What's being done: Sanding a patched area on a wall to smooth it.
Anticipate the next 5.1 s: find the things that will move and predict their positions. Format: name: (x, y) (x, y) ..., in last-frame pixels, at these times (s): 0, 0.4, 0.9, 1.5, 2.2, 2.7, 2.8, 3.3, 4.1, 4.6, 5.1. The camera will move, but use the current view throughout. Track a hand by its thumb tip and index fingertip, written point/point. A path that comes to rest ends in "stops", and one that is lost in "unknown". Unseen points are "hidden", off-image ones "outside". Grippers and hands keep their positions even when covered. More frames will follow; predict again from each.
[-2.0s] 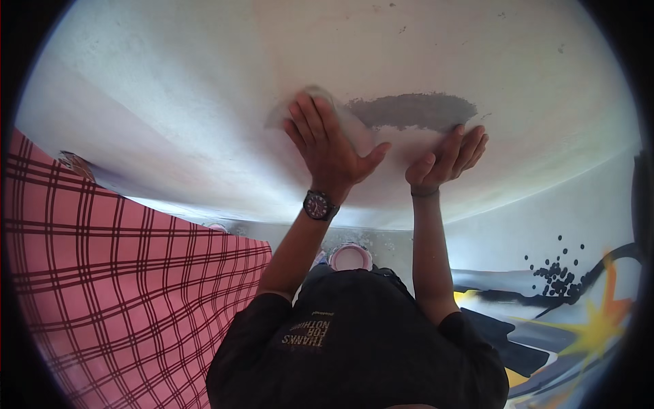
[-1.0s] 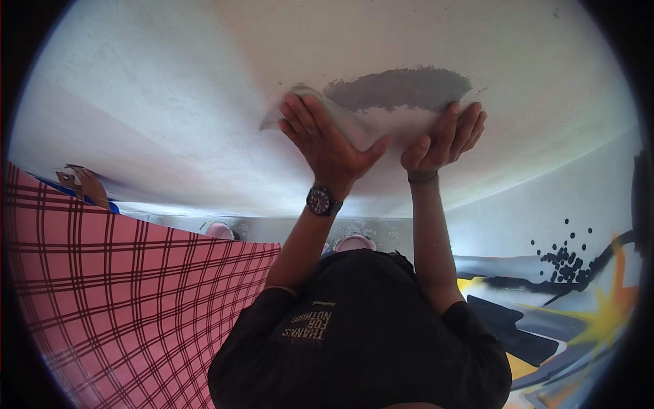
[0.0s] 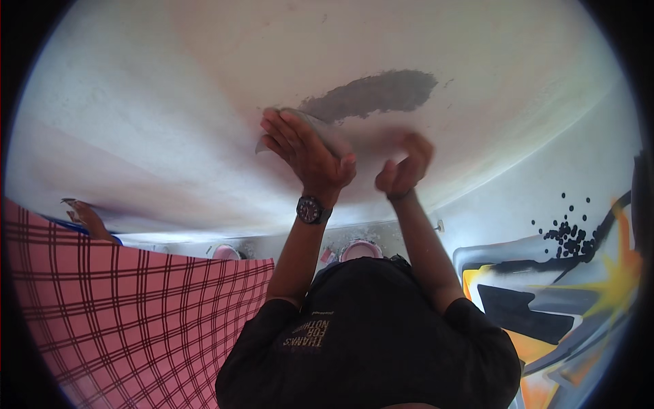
grey sandpaper sheet: (301, 133) (346, 155) (491, 140) (499, 137) (493, 143) (442, 140) (454, 136) (400, 147) (440, 136) (401, 150) (436, 141)
left hand: (363, 157)/(276, 115) (360, 191)/(314, 132) (327, 152)/(302, 139) (331, 157)/(292, 134) (343, 161)/(314, 130) (342, 158)/(318, 127) (341, 158)/(318, 127) (338, 160)/(313, 129) (336, 162)/(306, 129) (341, 170)/(314, 126) (339, 171)/(313, 123)
right hand: (387, 159)/(401, 134) (359, 171)/(367, 147) (493, 142)/(497, 136) (484, 137)/(515, 130) (476, 135)/(509, 137) (408, 137)/(463, 125) (419, 131)/(473, 121) (367, 151)/(414, 128) (398, 138)/(458, 126) (355, 156)/(416, 135) (393, 146)/(456, 132)

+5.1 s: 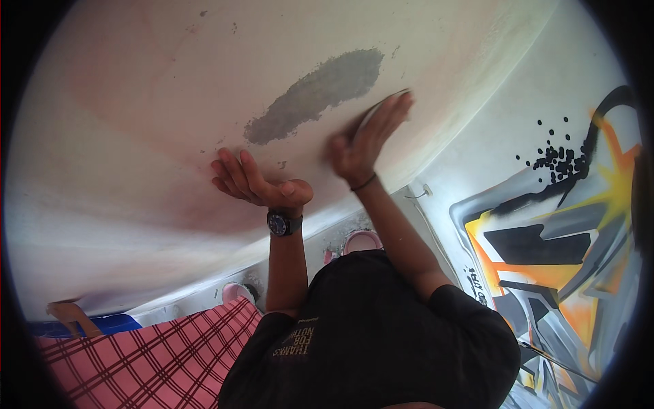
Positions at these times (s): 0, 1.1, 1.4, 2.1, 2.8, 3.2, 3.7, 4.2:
grey sandpaper sheet: (379, 113) (390, 98) (389, 100) (403, 89) (415, 62) (390, 114) (376, 127) hidden
left hand: (284, 187)/(238, 149) (270, 180)/(223, 151) (274, 177)/(225, 150) (281, 179)/(232, 156) (271, 181)/(226, 153) stops
right hand: (335, 137)/(398, 96) (344, 122)/(402, 78) (341, 126)/(395, 82) (349, 118)/(409, 70) (356, 102)/(423, 42) (352, 139)/(406, 90) (340, 155)/(387, 107) unknown

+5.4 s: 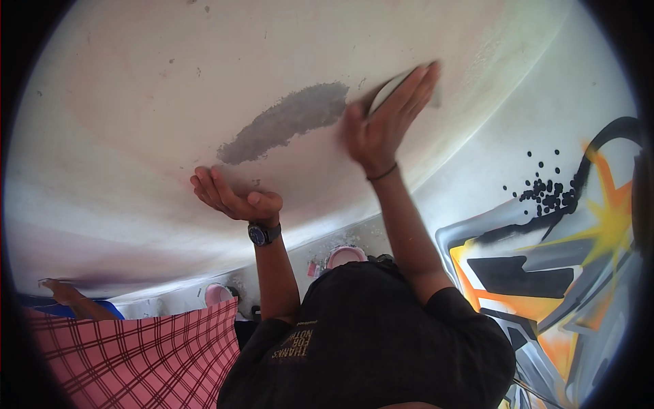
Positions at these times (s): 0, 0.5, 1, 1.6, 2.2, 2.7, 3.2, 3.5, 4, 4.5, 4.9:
grey sandpaper sheet: (405, 91) (371, 146) (381, 115) (415, 64) (397, 103) (367, 136) (350, 152) (427, 100) (337, 155) (348, 141) (416, 116)
right hand: (345, 108)/(422, 69) (329, 163)/(377, 124) (330, 137)/(387, 94) (346, 85)/(423, 40) (345, 118)/(412, 78) (323, 155)/(378, 116) (308, 172)/(358, 133) (372, 108)/(438, 84) (299, 171)/(352, 132) (312, 157)/(376, 118) (372, 119)/(434, 102)

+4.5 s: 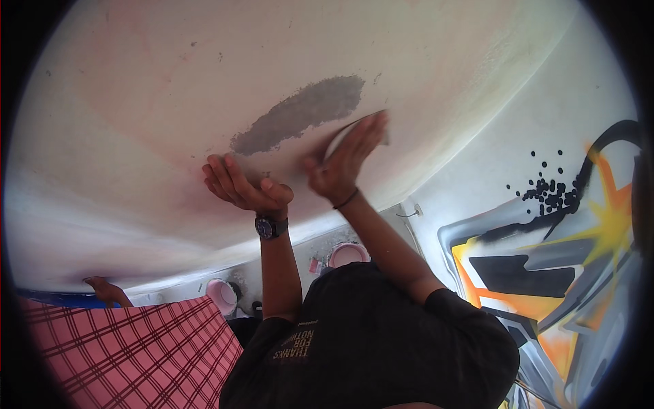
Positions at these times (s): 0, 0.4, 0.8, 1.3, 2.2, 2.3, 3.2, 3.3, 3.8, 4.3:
grey sandpaper sheet: (358, 134) (425, 111) (364, 142) (384, 136) (395, 117) (396, 115) (383, 124) (382, 125) (383, 136) (369, 149)
right hand: (321, 149)/(386, 112) (382, 113)/(443, 98) (323, 155)/(383, 122) (346, 148)/(403, 117) unknown

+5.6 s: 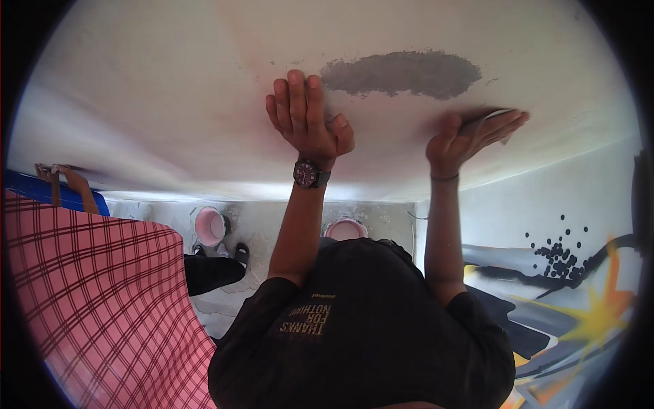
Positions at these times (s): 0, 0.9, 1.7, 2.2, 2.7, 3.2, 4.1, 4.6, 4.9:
grey sandpaper sheet: (490, 125) (502, 121) (450, 131) (468, 120) (486, 114) (476, 124) (491, 123) (517, 106) (544, 95)
right hand: (445, 117)/(514, 114) (449, 105)/(518, 111) (407, 124)/(470, 118) (418, 111)/(487, 109) (432, 101)/(505, 103) (430, 112)/(493, 105) (441, 111)/(505, 101) (466, 94)/(531, 83) (502, 107)/(550, 73)

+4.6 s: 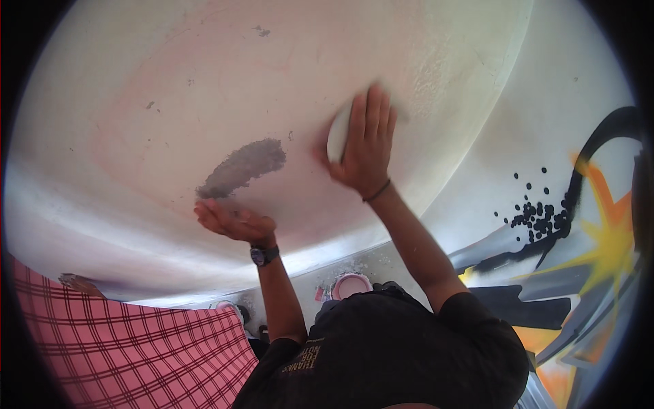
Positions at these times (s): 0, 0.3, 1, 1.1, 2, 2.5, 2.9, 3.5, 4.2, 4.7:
grey sandpaper sheet: (364, 123) (365, 99) (356, 64) (351, 55) (324, 88) (331, 83) (338, 128) (327, 106) (346, 64) (339, 64)
left hand: (243, 210)/(210, 198) (279, 193)/(246, 175) (277, 190)/(244, 169) (276, 189)/(242, 169) (279, 189)/(245, 170) stops
right hand: (314, 147)/(363, 92) (321, 147)/(366, 70) (295, 108)/(349, 37) (289, 90)/(354, 17) (274, 135)/(314, 59) (275, 128)/(325, 51) (291, 160)/(329, 96) (277, 142)/(323, 73) (271, 98)/(343, 28) (271, 107)/(330, 36)

